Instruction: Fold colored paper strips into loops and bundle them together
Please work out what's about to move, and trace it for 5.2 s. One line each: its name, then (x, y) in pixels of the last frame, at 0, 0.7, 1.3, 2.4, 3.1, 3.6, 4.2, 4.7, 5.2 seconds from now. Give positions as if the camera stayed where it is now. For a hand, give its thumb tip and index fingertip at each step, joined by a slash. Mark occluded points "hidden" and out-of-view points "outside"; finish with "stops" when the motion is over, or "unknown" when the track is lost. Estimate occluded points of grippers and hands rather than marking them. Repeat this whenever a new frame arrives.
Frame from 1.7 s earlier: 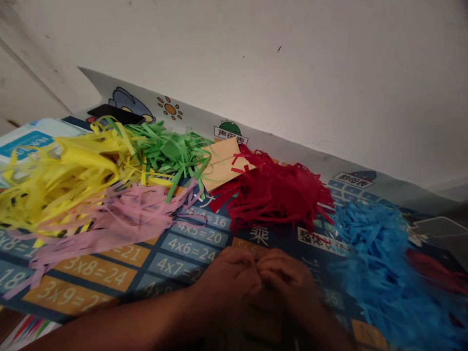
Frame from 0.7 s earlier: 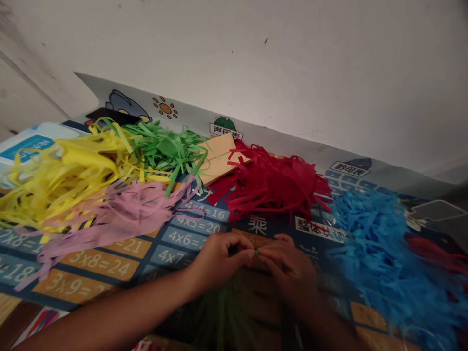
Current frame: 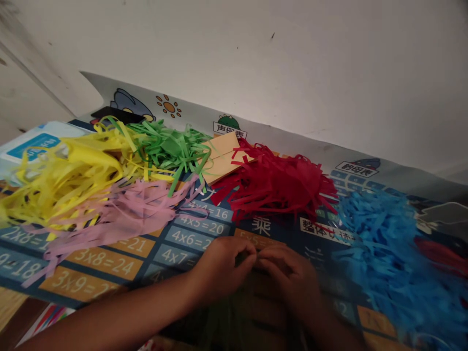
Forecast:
bundle of colored paper strips: (230, 312) (230, 301) (234, 303) (234, 304) outside outside outside outside outside
left hand: (253, 256)/(257, 264) (254, 255)/(254, 257) (253, 256)/(256, 262) (261, 260)/(261, 263) outside outside outside unknown
right hand: (262, 259)/(259, 260) (266, 255)/(263, 256) (262, 258)/(262, 257) (263, 258)/(260, 262) outside outside outside outside outside

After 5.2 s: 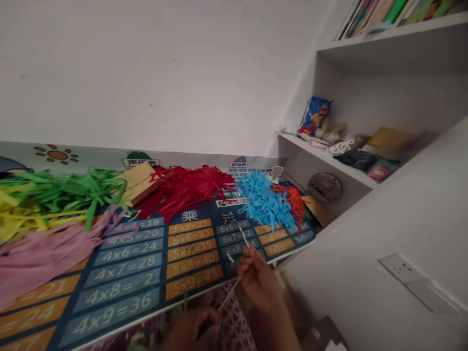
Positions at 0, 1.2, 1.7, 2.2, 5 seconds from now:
bundle of colored paper strips: (179, 327) outside outside outside (271, 283)
white string: (234, 286) (192, 312) hidden hidden hidden
left hand: (213, 332)/(213, 342) (195, 318)/(190, 320) (198, 325)/(189, 321) (182, 326)/(192, 329) outside
right hand: (250, 251)/(250, 248) (206, 310)/(205, 323) (202, 319)/(201, 328) (197, 331)/(194, 340) unknown

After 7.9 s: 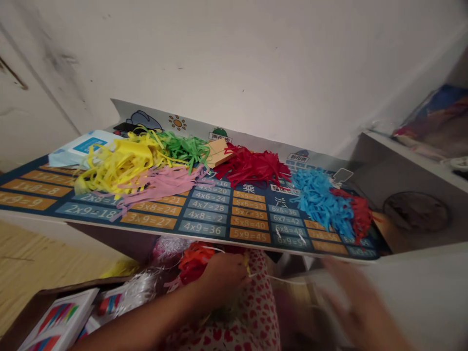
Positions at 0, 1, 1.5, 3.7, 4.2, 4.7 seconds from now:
bundle of colored paper strips: (212, 283) (235, 286) (248, 285) (227, 284) (223, 274) (220, 266)
white string: (274, 278) hidden hidden (274, 270) (317, 321) (275, 298)
left hand: (251, 280)/(242, 279) (232, 263)/(228, 268) (236, 256)/(238, 264) (223, 244)/(225, 245) unknown
right hand: (320, 289)/(315, 264) (255, 266)/(252, 266) (290, 272)/(287, 274) (301, 275)/(302, 286) outside (308, 290)/(310, 254)

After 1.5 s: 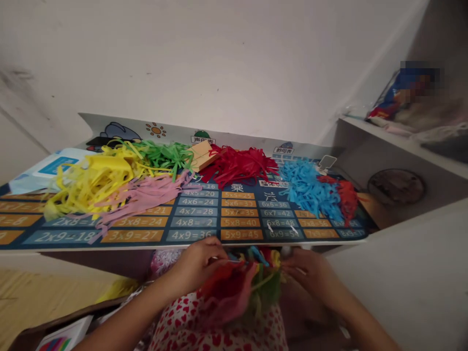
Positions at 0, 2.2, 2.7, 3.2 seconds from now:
bundle of colored paper strips: (241, 288) (217, 291) (214, 281) (211, 273)
white string: hidden (265, 268) (316, 309) (269, 295)
left hand: (226, 260)/(229, 268) (209, 250)/(213, 250) unknown
right hand: (282, 267)/(280, 269) (293, 268)/(295, 278) outside (299, 282)/(298, 246)

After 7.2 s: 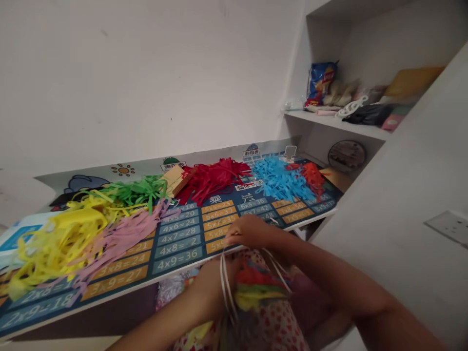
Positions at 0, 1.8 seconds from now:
bundle of colored paper strips: (245, 291) (210, 250)
white string: (230, 273) (228, 239)
left hand: (247, 284)/(254, 268) (195, 240)/(204, 235)
right hand: (227, 252)/(229, 256) (217, 228)/(222, 232)

